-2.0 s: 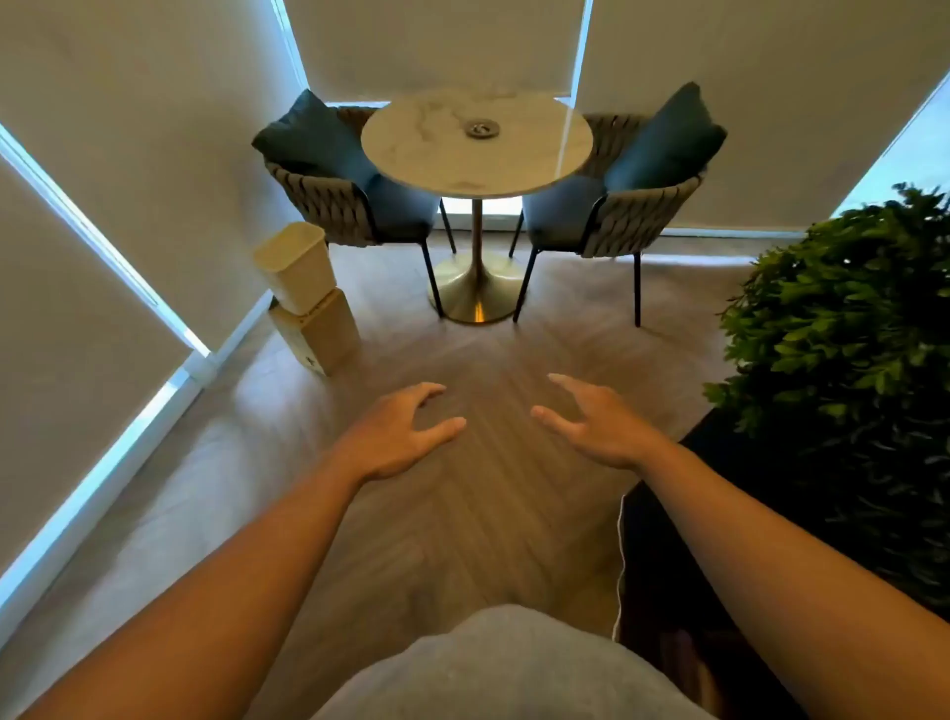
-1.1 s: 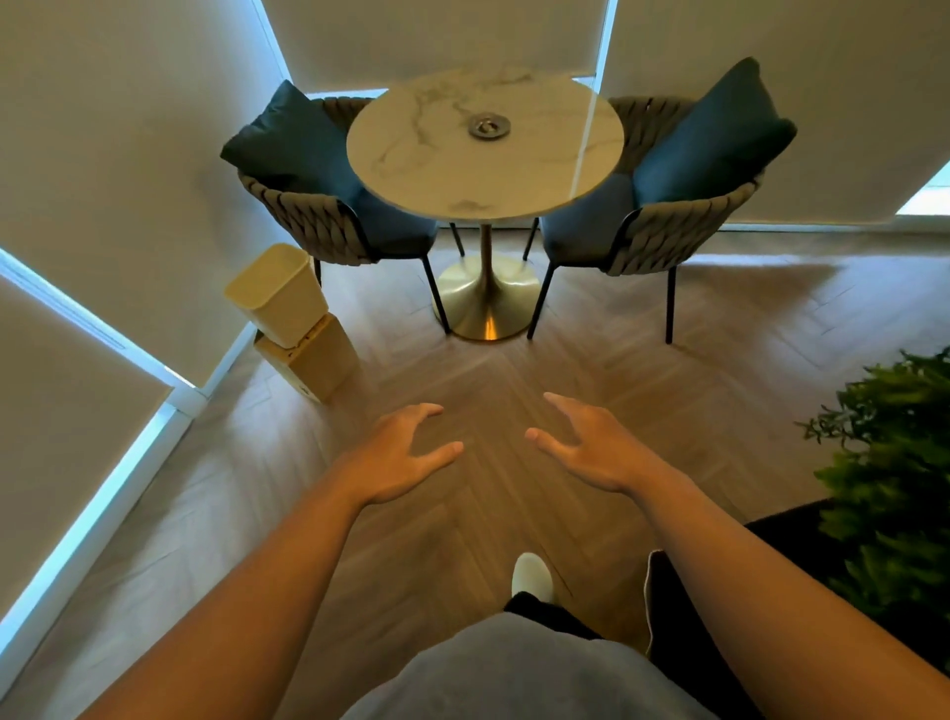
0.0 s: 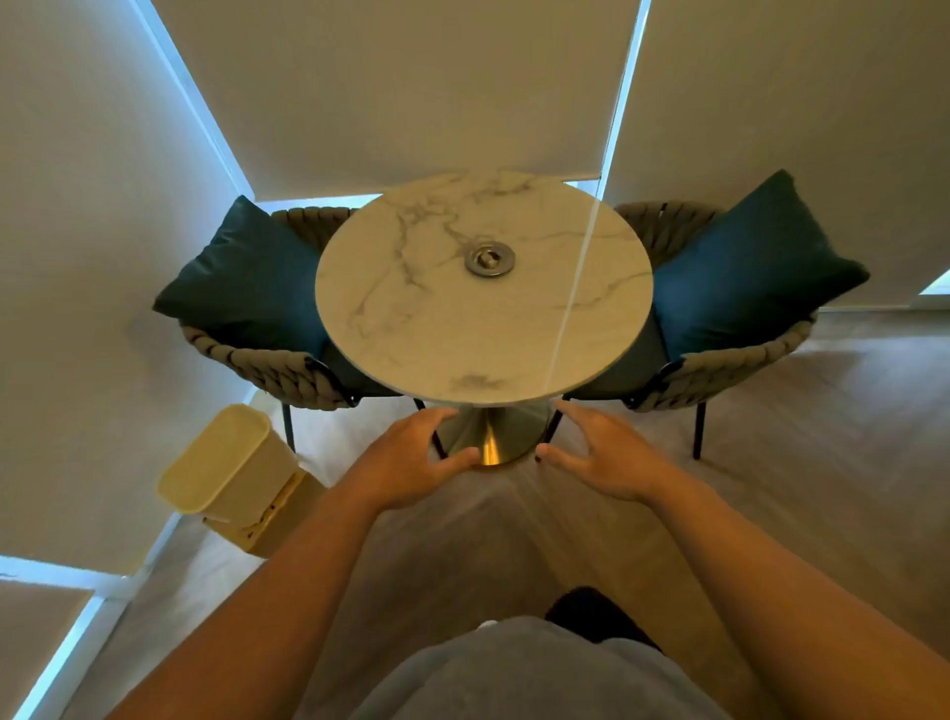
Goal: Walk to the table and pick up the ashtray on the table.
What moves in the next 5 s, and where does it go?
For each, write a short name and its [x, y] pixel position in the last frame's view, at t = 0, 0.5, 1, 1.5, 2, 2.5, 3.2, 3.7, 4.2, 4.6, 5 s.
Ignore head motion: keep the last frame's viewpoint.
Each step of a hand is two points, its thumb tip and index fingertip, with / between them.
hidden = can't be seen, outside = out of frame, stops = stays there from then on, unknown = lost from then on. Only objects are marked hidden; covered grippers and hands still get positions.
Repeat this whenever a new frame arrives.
round metal ashtray: [490, 260] [490, 260] [490, 260] [490, 260] [490, 260] [490, 260] [494, 257] [478, 221] [439, 201] [435, 198] [447, 220]
left hand: [476, 448]/[458, 403] [485, 323]/[465, 307] [479, 249]/[460, 242] [453, 233]/[445, 222] [474, 247]/[458, 242] [486, 252]/[471, 232] [495, 260]/[481, 239] [479, 226]/[467, 201] [429, 207]/[421, 167] [428, 211]/[411, 167] [451, 233]/[415, 190]
right hand: [540, 447]/[552, 394] [530, 316]/[542, 290] [519, 236]/[526, 228] [493, 232]/[517, 223] [502, 253]/[522, 235] [498, 261]/[519, 240] [491, 263]/[506, 241] [478, 234]/[487, 207] [442, 222]/[462, 176] [438, 213]/[452, 165] [465, 239]/[463, 186]

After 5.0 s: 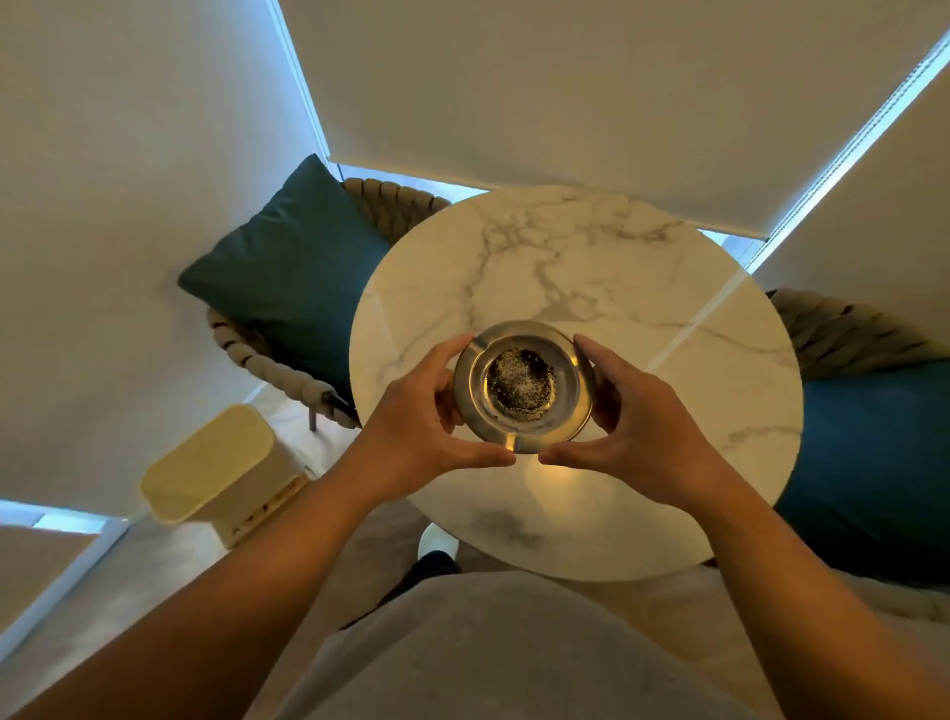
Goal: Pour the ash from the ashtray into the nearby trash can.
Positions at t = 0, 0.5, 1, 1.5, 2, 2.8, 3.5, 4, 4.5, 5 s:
round metal ashtray: [522, 386] [412, 447] [110, 522] outside [89, 461] [216, 457] [205, 458] [200, 459] [213, 452] [191, 467]
left hand: [519, 453]/[485, 335] [427, 526]/[348, 397] [123, 608]/[9, 500] outside [78, 507]/[15, 445] [195, 522]/[136, 472] [196, 523]/[134, 474] [196, 520]/[132, 475] [192, 501]/[152, 461] [186, 492]/[151, 450]
right hand: [539, 463]/[566, 337] [445, 530]/[420, 396] [114, 606]/[104, 448] outside [113, 423]/[101, 429] [228, 442]/[231, 446] [227, 460]/[216, 453] [221, 462]/[215, 456] [229, 444]/[224, 446] [210, 454]/[206, 439]

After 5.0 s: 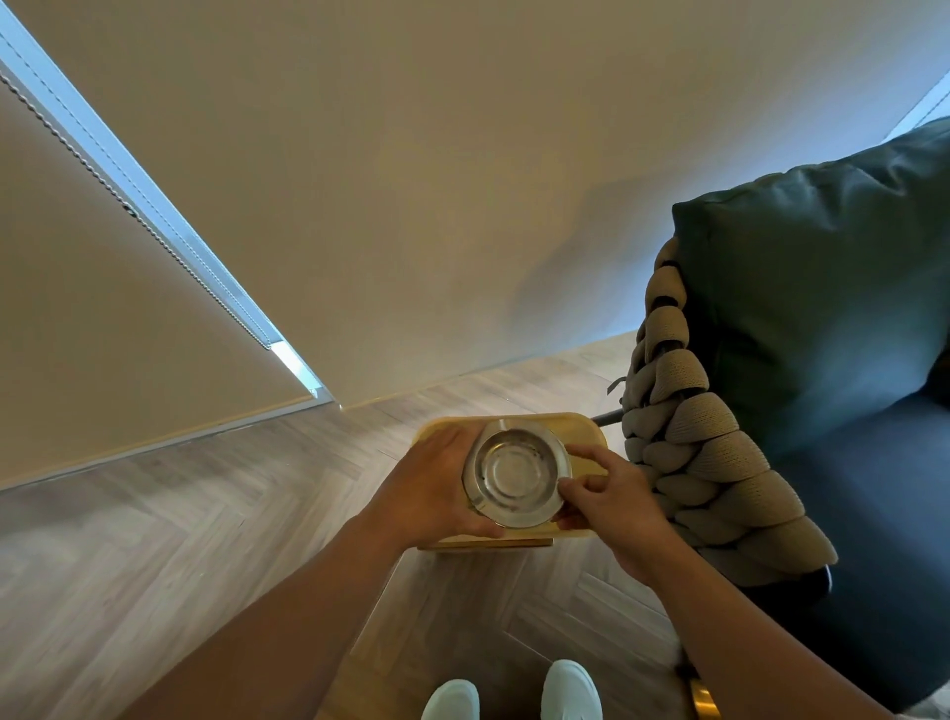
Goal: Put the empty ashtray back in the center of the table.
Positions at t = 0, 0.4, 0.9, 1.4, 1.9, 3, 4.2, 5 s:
round metal ashtray: [517, 474] [509, 456] [538, 422] hidden hidden hidden hidden outside
left hand: [513, 532]/[501, 420] [509, 534]/[485, 397] [483, 648]/[457, 268] unknown
right hand: [558, 481]/[561, 452] [500, 525]/[535, 404] [523, 638]/[639, 344] unknown

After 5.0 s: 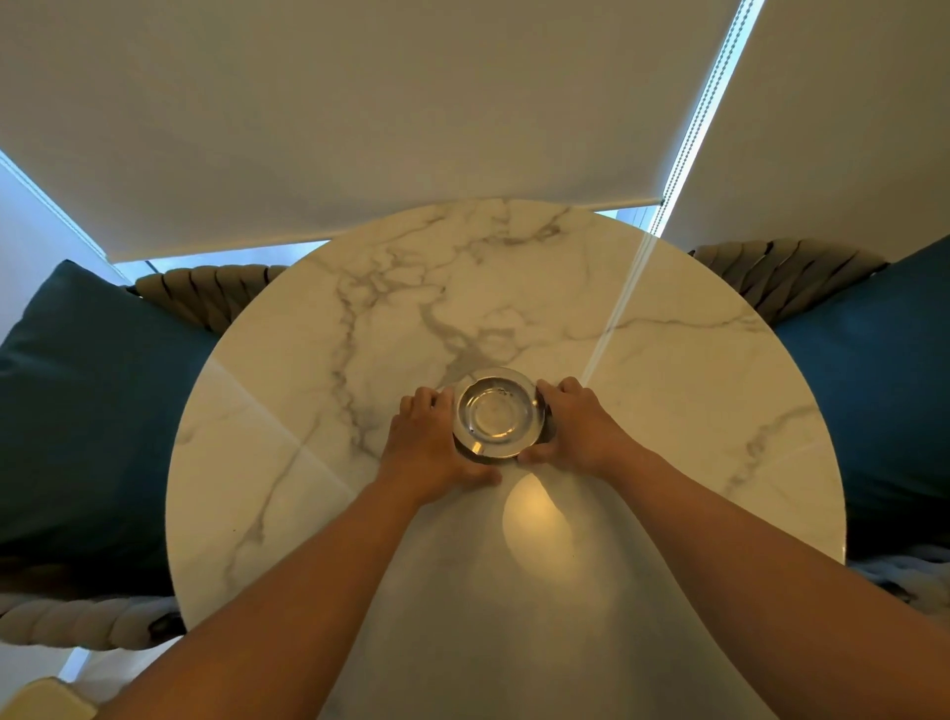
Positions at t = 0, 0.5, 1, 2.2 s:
left hand: [502, 477]/[459, 396] [495, 463]/[450, 391] [506, 448]/[454, 387] [507, 454]/[460, 389]
right hand: [513, 462]/[534, 406] [502, 451]/[521, 378] [509, 442]/[529, 382] [520, 443]/[534, 386]

